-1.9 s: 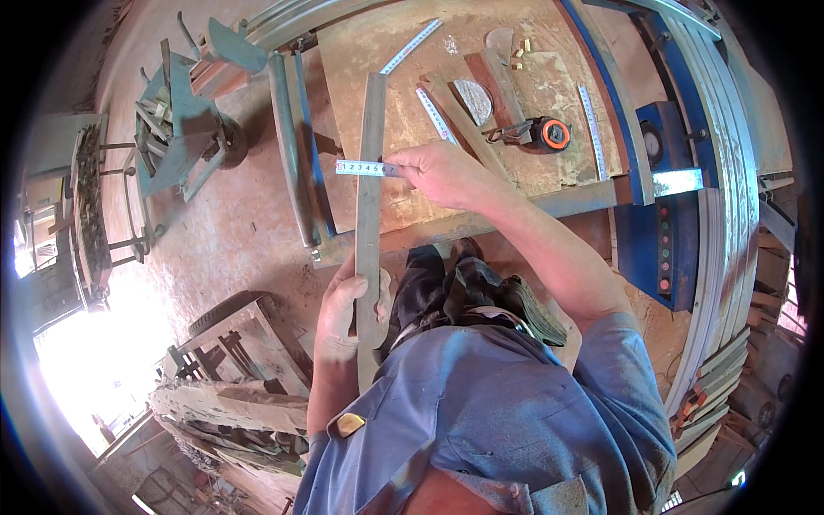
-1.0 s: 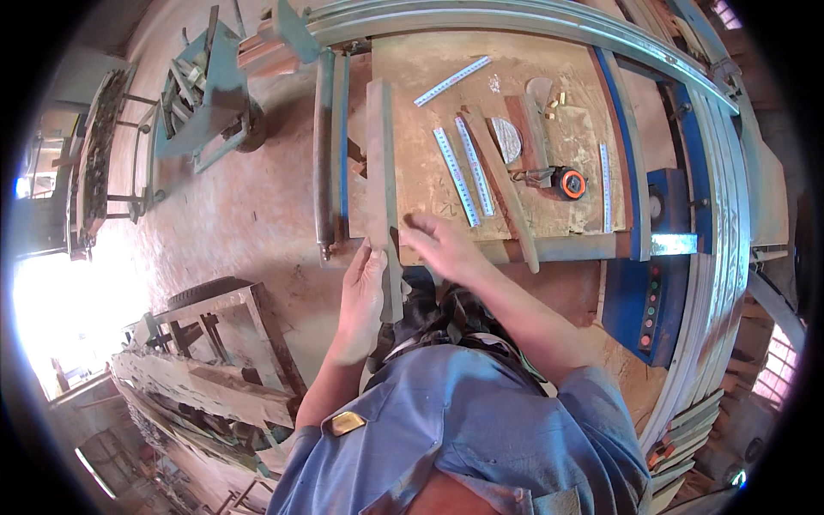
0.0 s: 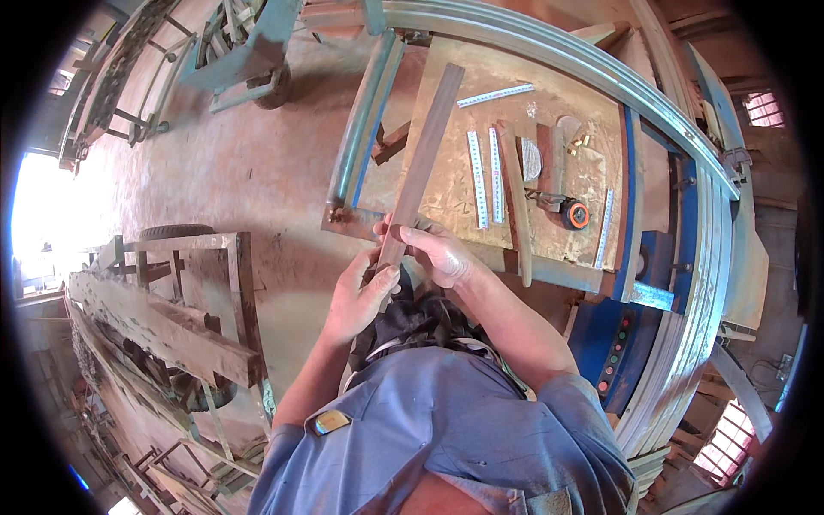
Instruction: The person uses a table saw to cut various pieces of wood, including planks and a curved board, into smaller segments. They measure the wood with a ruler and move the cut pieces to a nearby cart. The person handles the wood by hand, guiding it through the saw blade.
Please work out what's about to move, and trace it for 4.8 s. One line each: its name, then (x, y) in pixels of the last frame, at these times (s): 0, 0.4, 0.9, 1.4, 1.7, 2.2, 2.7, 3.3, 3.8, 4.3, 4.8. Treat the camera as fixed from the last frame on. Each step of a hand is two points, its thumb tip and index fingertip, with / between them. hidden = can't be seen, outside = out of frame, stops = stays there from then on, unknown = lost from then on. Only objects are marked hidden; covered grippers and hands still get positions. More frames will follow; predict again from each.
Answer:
reddish-brown wooden strip: (420, 167) (389, 162) (347, 157) (297, 163) (302, 172) (198, 240) (151, 274) (147, 200) (133, 164) (117, 157) (99, 158)
left hand: (393, 269)/(389, 251) (372, 268)/(350, 250) (339, 252)/(329, 239) (309, 238)/(310, 230) (310, 243)/(317, 240) (220, 288)/(233, 280) (167, 312)/(176, 305) (152, 227)/(161, 221) (141, 175)/(149, 178) (128, 173)/(130, 174) (109, 170)/(112, 172)
right hand: (400, 231)/(385, 226) (407, 247)/(420, 210) (413, 255)/(423, 213) (413, 253)/(424, 218) (414, 247)/(422, 211) (426, 238)/(434, 202) (438, 235)/(445, 193) (434, 204)/(450, 177) (431, 144)/(444, 148) (267, 93)/(275, 86) (197, 97)/(204, 89)

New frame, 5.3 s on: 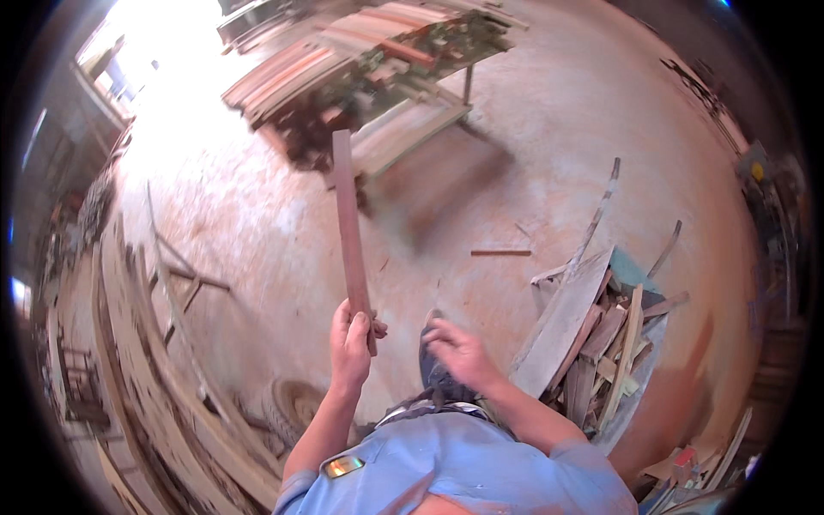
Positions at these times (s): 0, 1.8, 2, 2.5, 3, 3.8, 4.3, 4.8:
reddish-brown wooden strip: (352, 241) outside outside hidden hidden hidden hidden hidden
pale narrow wooden stick: (626, 354) (626, 354) (626, 354) (626, 354) (626, 354) (607, 358) (658, 452) outside
left hand: (361, 315)/(363, 299) (342, 209)/(332, 214) (350, 172)/(346, 175) (378, 163)/(385, 165) (528, 325)/(529, 324) (598, 401)/(596, 393) (610, 503)/(613, 496) outside
right hand: (433, 345)/(432, 327) (448, 12)/(453, 10) (460, 47)/(466, 42) (467, 237)/(474, 246) (440, 424)/(443, 425) outside outside outside

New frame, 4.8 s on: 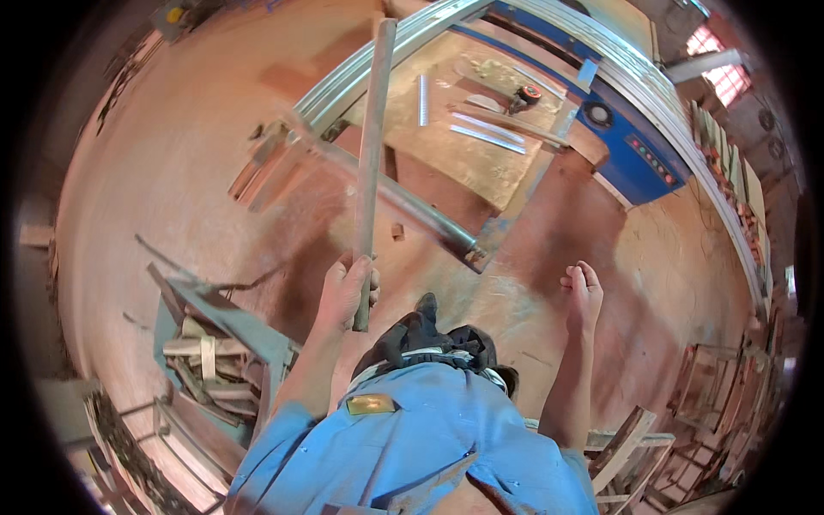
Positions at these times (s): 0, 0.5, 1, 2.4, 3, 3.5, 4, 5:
pale narrow wooden stick: (371, 167) (499, 116) (589, 99) (583, 45) (585, 20) (564, 7) outside outside
saw sliding table with crosscut fence: (515, 64) (515, 64) (515, 64) (536, 51) (527, 49) (523, 51) (517, 49) (509, 58)
left hand: (364, 256)/(370, 258) (483, 183)/(499, 200) (588, 140)/(591, 155) (586, 60)/(580, 49) (573, 28)/(569, 22) (551, 16)/(547, 11) (537, 6)/outside outside
right hand: (576, 268)/(573, 261) (619, 232)/(616, 230) (642, 218)/(638, 218) (572, 83)/(569, 82) (582, 89)/(571, 89) (586, 84)/(574, 89) (587, 85)/(577, 86) (586, 91)/(579, 91)

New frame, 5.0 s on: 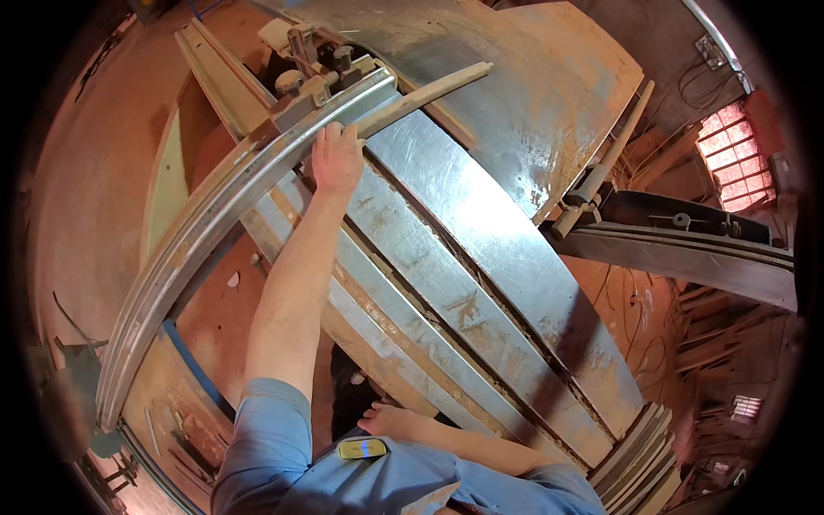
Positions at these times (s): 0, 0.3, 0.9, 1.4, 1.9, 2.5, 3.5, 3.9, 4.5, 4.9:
pale narrow wooden stick: (402, 107) (394, 101) (397, 95) (398, 93) (399, 91) (374, 108) (360, 128) (334, 206) (297, 382) (206, 479)
short pale wooden offcut: hidden hidden hidden hidden hidden (442, 69) (448, 86) (501, 152) (306, 407) (200, 511)
saw sliding table with crosscut fence: (290, 315) (288, 314) (289, 309) (284, 317) (284, 316) (284, 320) (285, 318) (269, 329) stops
left hand: (363, 142)/(354, 138) (352, 135)/(350, 134) (352, 125)/(350, 116) (354, 122)/(350, 107) (355, 123)/(348, 106) (355, 125)/(347, 108) (342, 152)/(336, 150) (321, 224)/(331, 231) (318, 420)/(300, 403) (260, 510)/(215, 491)
right hand: (379, 430)/(367, 425) (369, 434)/(369, 430) (379, 431)/(367, 426) (377, 433)/(365, 430) (375, 434)/(368, 431) (373, 433)/(368, 429) (474, 88)/(460, 79) (505, 161)/(505, 162) (313, 382)/(303, 374) (215, 493)/(209, 484)

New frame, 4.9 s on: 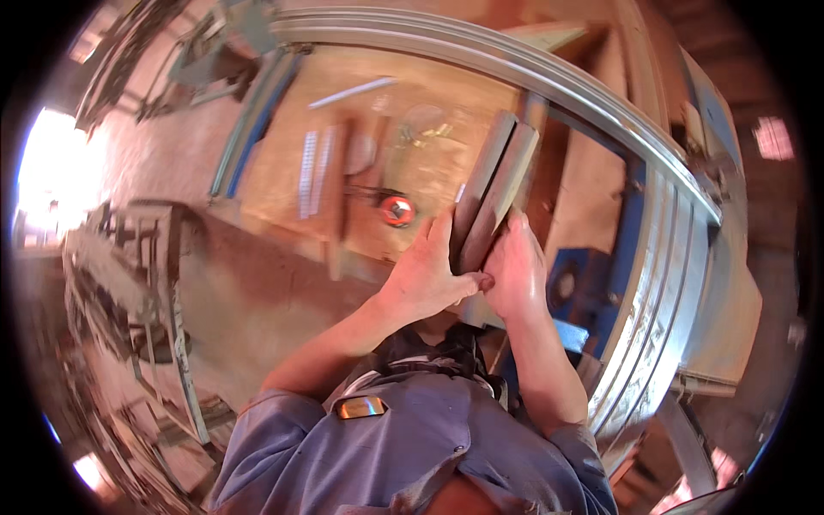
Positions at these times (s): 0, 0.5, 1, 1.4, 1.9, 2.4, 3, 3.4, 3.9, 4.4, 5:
pale narrow wooden stick: (482, 187) (248, 245) (163, 173) (152, 90) hidden hidden hidden hidden hidden hidden hidden
thick weathered plank: hidden (133, 289) (133, 289) (133, 289) (133, 289) (133, 289) (144, 276) (146, 268) (197, 249) (363, 283) (525, 340)
left hand: (476, 272)/(447, 200) (258, 276)/(273, 258) (168, 194)/(176, 190) (147, 103)/(155, 103) (189, 127)/(191, 126) (219, 303)/(221, 296) (142, 309)/(150, 288) (143, 291)/(155, 278) (202, 322)/(203, 307) (303, 369)/(275, 338) (420, 398)/(432, 368)
right hand: (508, 211)/(479, 193) (307, 253)/(305, 241) (307, 202)/(306, 200) (276, 206)/(276, 204) (254, 207)/(255, 207) (255, 267)/(257, 256) (251, 308)/(254, 296) (247, 318)/(254, 306) (212, 313)/(216, 293) (308, 360)/(319, 329) (473, 390)/(504, 365)

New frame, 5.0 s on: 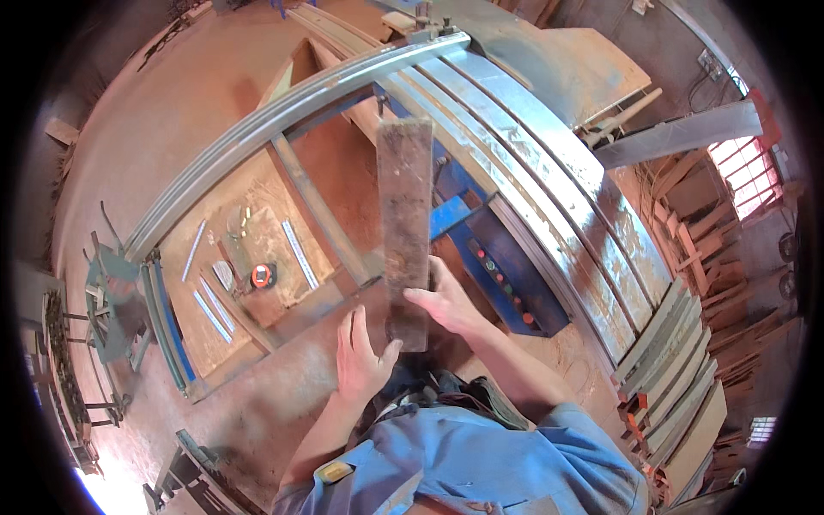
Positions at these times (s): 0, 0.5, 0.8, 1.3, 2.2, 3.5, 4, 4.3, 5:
thick weathered plank: (406, 232) (403, 223) (406, 198) (392, 166) (434, 115) (434, 76) (440, 75) stops
saw sliding table with crosscut fence: (335, 200) (335, 200) (335, 200) (355, 177) (376, 173) (364, 162) stops
left hand: (394, 344)/(357, 307) (359, 211)/(369, 179) (356, 199)/(355, 161) (402, 193)/(383, 176) (422, 114)/(406, 97) (439, 72)/(425, 54) (430, 73)/(414, 50) (422, 71)/(414, 50) (417, 67)/(412, 50)
right hand: (407, 292)/(414, 260) (429, 239)/(421, 204) (438, 215)/(433, 186) (425, 237)/(427, 219) (425, 235)/(432, 231) (439, 243)/(429, 234) (455, 91)/(457, 93) (436, 61)/(445, 72) (428, 65)/(450, 74)

